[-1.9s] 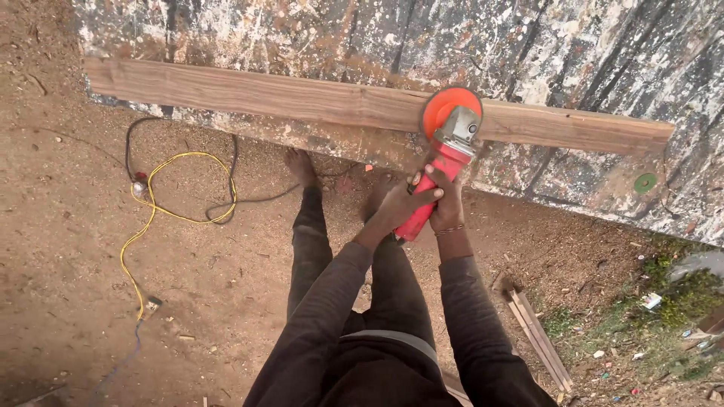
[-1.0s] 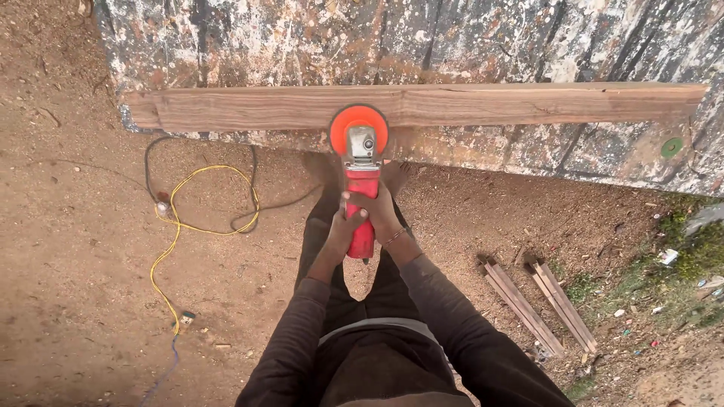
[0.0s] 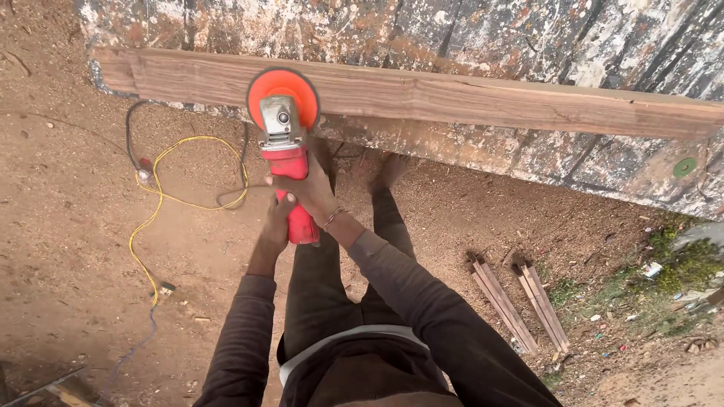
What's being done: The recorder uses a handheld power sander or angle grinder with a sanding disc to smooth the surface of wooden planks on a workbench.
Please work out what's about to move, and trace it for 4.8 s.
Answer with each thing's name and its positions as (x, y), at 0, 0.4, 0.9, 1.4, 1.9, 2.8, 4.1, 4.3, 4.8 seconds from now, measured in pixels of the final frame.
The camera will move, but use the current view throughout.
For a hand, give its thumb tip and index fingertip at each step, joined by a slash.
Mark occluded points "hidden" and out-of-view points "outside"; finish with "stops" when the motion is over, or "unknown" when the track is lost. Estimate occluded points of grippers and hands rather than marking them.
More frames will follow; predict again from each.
red angle grinder with orange sanding disc: (286, 154) (412, 176) (345, 156) (227, 149) (405, 164) (356, 153) (620, 171) (666, 168) (678, 163)
left hand: (293, 194)/(301, 182) (404, 216)/(399, 203) (340, 200)/(343, 192) (243, 194)/(253, 178) (390, 208)/(378, 196) (359, 193)/(357, 182) (591, 203)/(576, 197) (626, 196)/(601, 193) (644, 194)/(619, 188)
right hand: (276, 179)/(289, 152) (394, 196)/(398, 180) (323, 178)/(333, 160) (212, 176)/(234, 151) (371, 183)/(373, 172) (347, 172)/(362, 143) (646, 189)/(640, 170) (687, 184)/(675, 169) (691, 179)/(679, 164)

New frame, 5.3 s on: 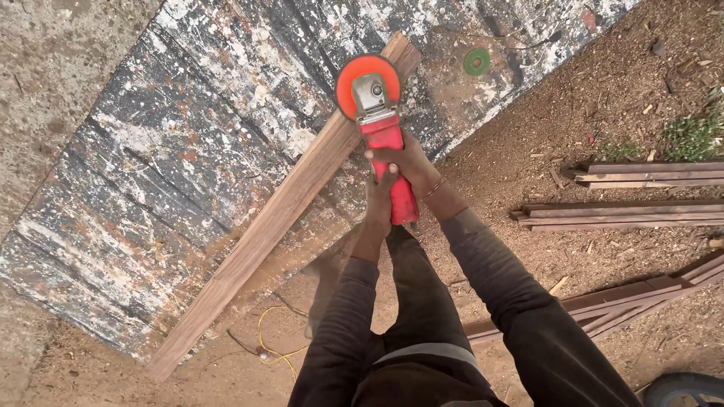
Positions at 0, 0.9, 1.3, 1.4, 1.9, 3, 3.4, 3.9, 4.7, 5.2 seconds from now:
red angle grinder with orange sanding disc: (381, 130) (384, 165) (319, 229) (297, 254) (364, 203) (294, 283) (389, 160) (378, 181) (219, 346) (216, 355)
left hand: (391, 171)/(399, 169) (391, 201)/(393, 199) (335, 259)/(340, 252) (316, 281)/(324, 268) (373, 234)/(376, 227) (312, 304)/(323, 291) (393, 194)/(396, 185) (387, 215)/(391, 209) (241, 360)/(252, 347) (236, 354)/(246, 337)
right hand: (372, 159)/(372, 141) (370, 193)/(373, 172) (312, 257)/(318, 228) (292, 281)/(300, 249) (350, 228)/(352, 210) (283, 313)/(291, 282) (374, 182)/(377, 164) (370, 205)/(371, 182) (218, 369)/(218, 355) (207, 382)/(206, 375)

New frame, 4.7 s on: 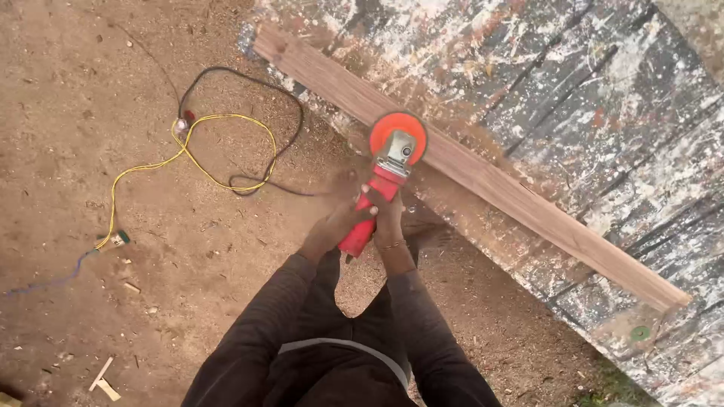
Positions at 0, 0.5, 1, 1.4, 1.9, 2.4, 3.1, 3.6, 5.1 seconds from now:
red angle grinder with orange sanding disc: (385, 179) (354, 166) (330, 137) (327, 145) (333, 133) (546, 294) (494, 256) (632, 346) (341, 227)
left hand: (372, 209)/(373, 209) (354, 189)/(350, 181) (336, 163)/(346, 165) (330, 172)/(332, 165) (339, 168)/(351, 179) (530, 315)/(523, 304) (485, 284)/(482, 281) (610, 358)/(588, 346) (358, 308)/(343, 265)
right hand: (366, 189)/(373, 180) (332, 170)/(331, 162) (308, 143)/(312, 141) (305, 152)/(308, 153) (318, 148)/(330, 136) (535, 297)/(532, 291) (491, 273)/(502, 256) (631, 344)/(623, 339) (340, 229)/(335, 231)

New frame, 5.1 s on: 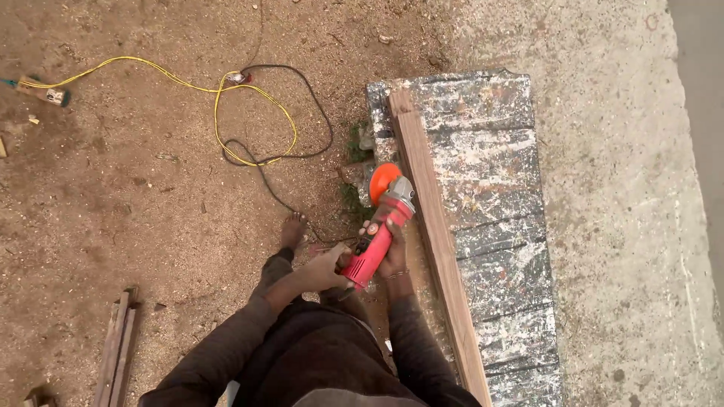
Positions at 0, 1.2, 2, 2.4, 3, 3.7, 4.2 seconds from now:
red angle grinder with orange sanding disc: (382, 223) (309, 248) (313, 271) (325, 303) (414, 373) outside outside
long grooved wooden plank: (439, 246) (421, 199) (457, 238) stops
left hand: (350, 284)/(350, 251) (331, 290)/(313, 272) (320, 312)/(310, 287) (318, 347)/(304, 319) outside/(385, 374) outside outside
right hand: (391, 221)/(377, 222) (450, 285)/(470, 258) (386, 352)/(395, 347) (377, 370)/(387, 364) (403, 378)/(398, 371) outside outside

